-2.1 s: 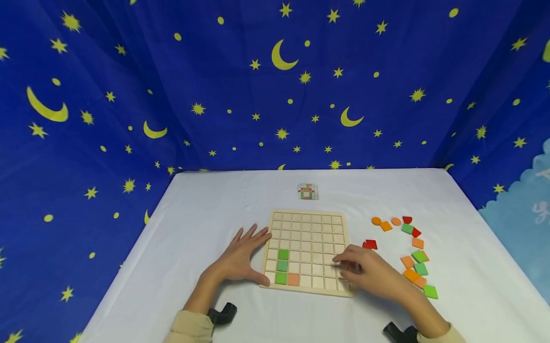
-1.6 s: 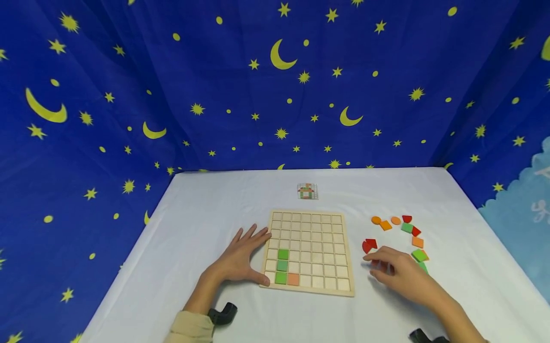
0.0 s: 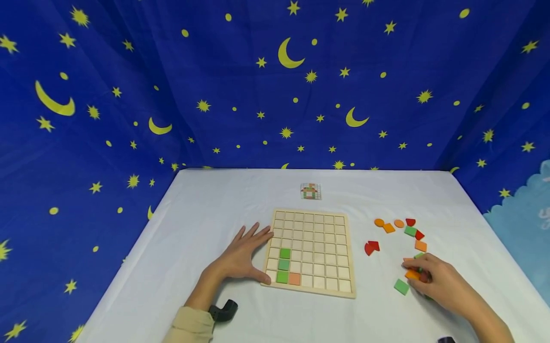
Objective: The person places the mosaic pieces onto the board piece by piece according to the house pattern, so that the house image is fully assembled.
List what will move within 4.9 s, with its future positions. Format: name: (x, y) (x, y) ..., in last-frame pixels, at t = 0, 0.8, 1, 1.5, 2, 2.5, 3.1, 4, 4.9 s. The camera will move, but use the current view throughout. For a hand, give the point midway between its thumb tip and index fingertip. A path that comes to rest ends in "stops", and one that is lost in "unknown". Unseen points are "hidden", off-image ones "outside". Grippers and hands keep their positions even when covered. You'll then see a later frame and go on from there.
orange square tile: (412, 275) (393, 271) (387, 269) (382, 270) (376, 268) (363, 268) (345, 269) (321, 274) (307, 279)
right hand: (403, 274) (386, 271) (379, 271) (377, 272) (371, 271) (357, 270) (340, 271) (316, 276) (301, 283)

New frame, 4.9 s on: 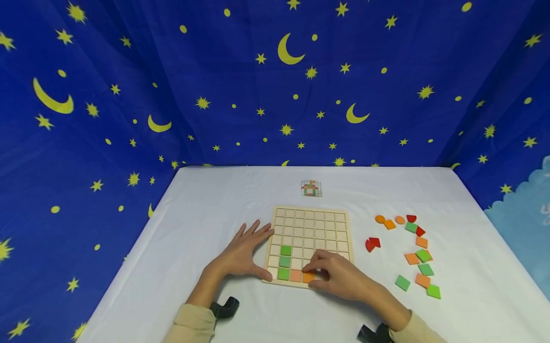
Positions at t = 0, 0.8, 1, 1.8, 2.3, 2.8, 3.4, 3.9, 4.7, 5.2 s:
mint green square tile: (402, 282) (402, 282) (402, 282) (402, 282) (404, 282) (392, 280) (371, 277) (354, 275) (335, 276) (322, 278)
right hand: (302, 280) (326, 276) (341, 276) (387, 275) (395, 283) (384, 280) (362, 278) (348, 277) (328, 279) (315, 280)

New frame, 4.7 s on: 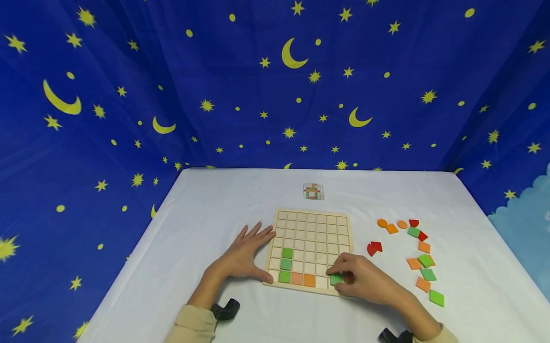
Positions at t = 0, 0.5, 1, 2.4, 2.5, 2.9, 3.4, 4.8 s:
mint green square tile: (336, 279) (323, 280) stops
lime green square tile: (437, 298) (437, 298) (437, 298) (437, 298) (437, 298) (437, 298) (437, 298) (404, 285)
right hand: (329, 282) (316, 283) (314, 284) (381, 280) (388, 281) (417, 289) (431, 299) (399, 287)

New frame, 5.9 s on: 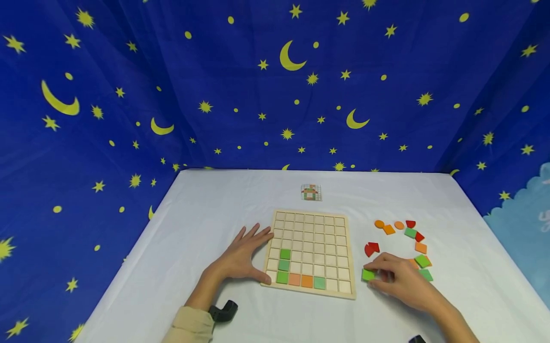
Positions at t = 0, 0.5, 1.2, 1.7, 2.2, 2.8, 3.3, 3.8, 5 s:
lime green square tile: (369, 275) (356, 273) (341, 268) (336, 269) (326, 267) (321, 271) stops
right hand: (364, 277) (352, 276) (337, 271) (331, 270) (322, 270) (316, 272) (315, 271) (328, 270) (403, 270)

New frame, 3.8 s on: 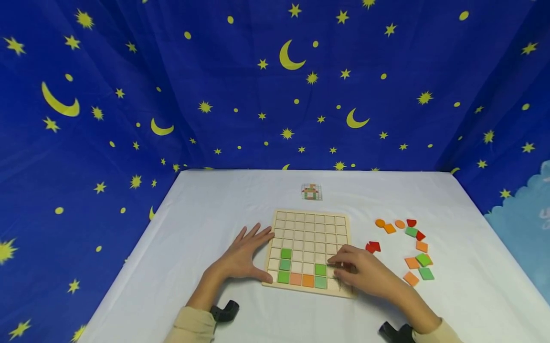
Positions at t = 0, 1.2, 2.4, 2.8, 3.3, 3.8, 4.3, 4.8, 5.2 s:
mint green square tile: (425, 273) (425, 273) (424, 272) (420, 270) (407, 267) (395, 263) (384, 260) (373, 258) (362, 258)
right hand: (329, 269) (404, 269) (419, 274) (413, 271) (401, 268) (391, 264) (378, 262) (366, 260) (357, 259)

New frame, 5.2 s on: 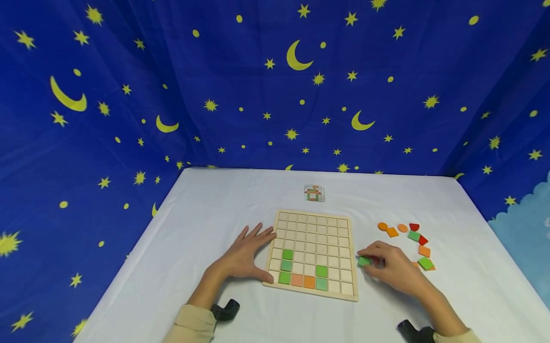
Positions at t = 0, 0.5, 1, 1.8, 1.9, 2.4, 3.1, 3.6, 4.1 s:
mint green square tile: (364, 261) (350, 259) (333, 256) (322, 259) stops
right hand: (359, 262) (345, 260) (327, 257) (317, 259) (317, 259) (324, 258) (369, 267) (400, 275) (410, 285)

